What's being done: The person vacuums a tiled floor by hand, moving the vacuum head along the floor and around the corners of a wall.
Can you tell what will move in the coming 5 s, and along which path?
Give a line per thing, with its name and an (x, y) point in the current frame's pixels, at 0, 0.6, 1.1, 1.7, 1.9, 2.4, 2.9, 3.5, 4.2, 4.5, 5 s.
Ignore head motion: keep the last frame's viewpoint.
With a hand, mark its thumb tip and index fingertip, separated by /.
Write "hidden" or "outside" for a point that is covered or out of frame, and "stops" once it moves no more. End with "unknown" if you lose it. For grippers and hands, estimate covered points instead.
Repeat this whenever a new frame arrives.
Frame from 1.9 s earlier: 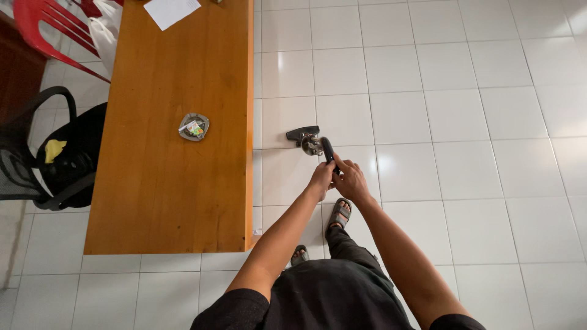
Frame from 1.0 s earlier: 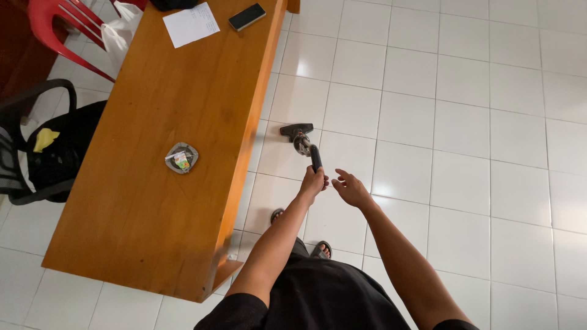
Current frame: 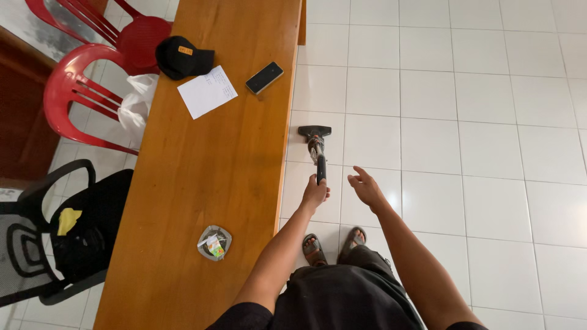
black and silver stick vacuum cleaner: (316, 148) (323, 102) (327, 73) (318, 30) (314, 17) outside outside outside outside outside outside
left hand: (324, 180)/(320, 175) (326, 127)/(327, 128) (328, 95)/(323, 99) (322, 49)/(318, 58) (322, 34)/(318, 45) (319, 14)/(315, 25) outside outside outside outside outside
right hand: (350, 177)/(355, 168) (356, 122)/(358, 117) (359, 92)/(358, 91) (344, 47)/(345, 50) (340, 29)/(342, 33) (337, 16)/(339, 22) outside outside outside outside outside

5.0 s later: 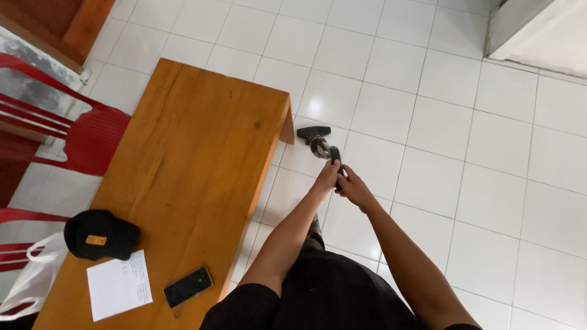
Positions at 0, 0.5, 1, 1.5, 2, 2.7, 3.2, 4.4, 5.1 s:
black and silver stick vacuum cleaner: (321, 148) (320, 104) (320, 50) (319, 17) outside outside outside outside outside
left hand: (337, 161)/(341, 164) (336, 117)/(331, 118) (330, 75)/(326, 82) (330, 44)/(324, 54) (300, 1)/(300, 10) outside outside outside outside
right hand: (338, 175)/(340, 165) (338, 125)/(341, 109) (340, 69)/(340, 54) (346, 28)/(342, 13) outside outside outside outside outside

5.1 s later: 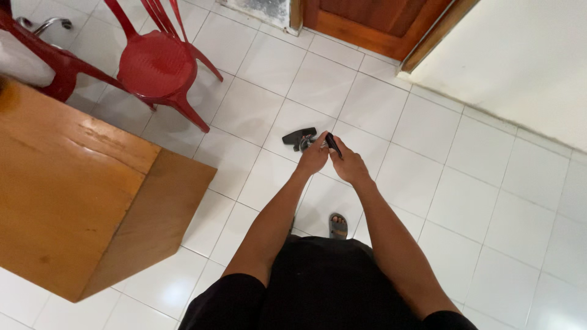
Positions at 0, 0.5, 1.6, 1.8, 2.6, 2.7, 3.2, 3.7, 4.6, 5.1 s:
black and silver stick vacuum cleaner: (309, 141) (324, 147) (252, 242) (236, 276) outside outside outside outside (226, 318) outside
left hand: (326, 148)/(326, 133) (339, 146)/(353, 150) (270, 249)/(284, 245) (258, 275)/(272, 268) outside outside outside outside (241, 311)/(245, 307) (215, 328)/(217, 324)
right hand: (330, 147)/(335, 132) (347, 157)/(337, 155) (277, 264)/(269, 251) (266, 294)/(259, 281) outside outside outside (239, 298)/(245, 303) (247, 271)/(253, 278) (233, 284)/(238, 287)

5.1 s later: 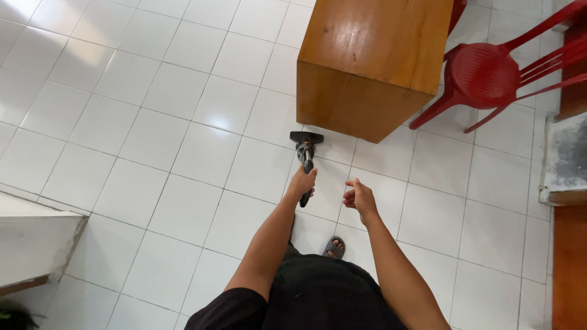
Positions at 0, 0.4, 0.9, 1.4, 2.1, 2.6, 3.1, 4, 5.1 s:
black and silver stick vacuum cleaner: (305, 156) (293, 139) (292, 116) (298, 105) (321, 125) (361, 143) (413, 163) (421, 162) (399, 176)
left hand: (316, 170)/(312, 172) (307, 150)/(302, 154) (304, 122)/(303, 131) (304, 107)/(305, 117) (334, 141)/(328, 141) (366, 165)/(362, 162) (418, 185)/(411, 183) (434, 178)/(423, 184) (404, 197)/(402, 201)
right hand: (357, 180)/(345, 184) (312, 165)/(316, 157) (289, 143)/(307, 120) (291, 124)/(307, 104) (324, 153)/(323, 146) (359, 182)/(356, 175) (412, 202)/(408, 193) (437, 190)/(435, 181) (396, 213)/(403, 204)

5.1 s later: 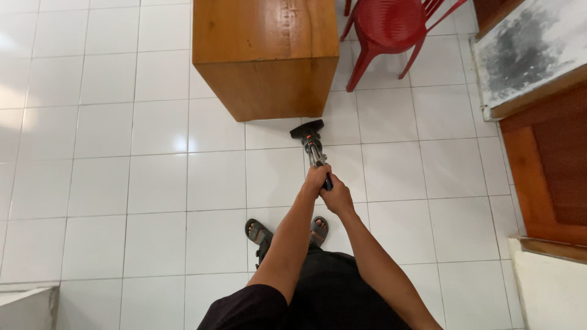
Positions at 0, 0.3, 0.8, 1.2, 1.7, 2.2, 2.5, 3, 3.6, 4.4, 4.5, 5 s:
black and silver stick vacuum cleaner: (314, 150) (294, 153) (234, 167) (209, 161) (194, 160) (213, 170) (237, 180) (306, 195) (332, 201) (303, 208) (294, 210) (229, 236)
left hand: (329, 168)/(329, 171) (312, 169)/(312, 173) (266, 174)/(265, 179) (233, 170)/(236, 169) (215, 182)/(212, 174) (234, 193)/(231, 191) (262, 201)/(257, 198) (321, 223)/(315, 220) (346, 225)/(345, 232) (308, 248)/(312, 253) (303, 249)/(306, 253) (248, 269)/(254, 273)
right hand: (317, 188)/(324, 176) (302, 190)/(307, 180) (256, 199)/(260, 188) (236, 184)/(233, 179) (231, 181)/(235, 174) (256, 185)/(259, 181) (292, 193)/(291, 188) (346, 218)/(342, 211) (357, 228)/(351, 223) (306, 244)/(303, 249) (299, 247)/(297, 252) (240, 276)/(243, 269)

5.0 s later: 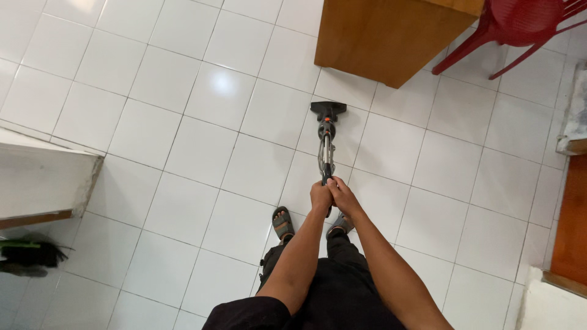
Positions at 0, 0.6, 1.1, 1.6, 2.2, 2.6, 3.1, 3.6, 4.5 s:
black and silver stick vacuum cleaner: (327, 144) (252, 152) (213, 169) (202, 179) (203, 177) (216, 182) (279, 194) (337, 208) (290, 250)
left hand: (333, 180)/(333, 187) (273, 177)/(276, 184) (250, 177)/(256, 180) (241, 181)/(247, 183) (242, 182)/(244, 186) (258, 190)/(260, 195) (320, 204)/(321, 209) (374, 231)/(374, 236) (313, 266)/(315, 271)
right hand: (330, 180)/(327, 179) (267, 188)/(275, 176) (263, 195)/(260, 183) (245, 201)/(244, 188) (238, 197)/(251, 202) (252, 206)/(265, 208) (316, 222)/(323, 228) (370, 247)/(375, 243) (312, 291)/(320, 284)

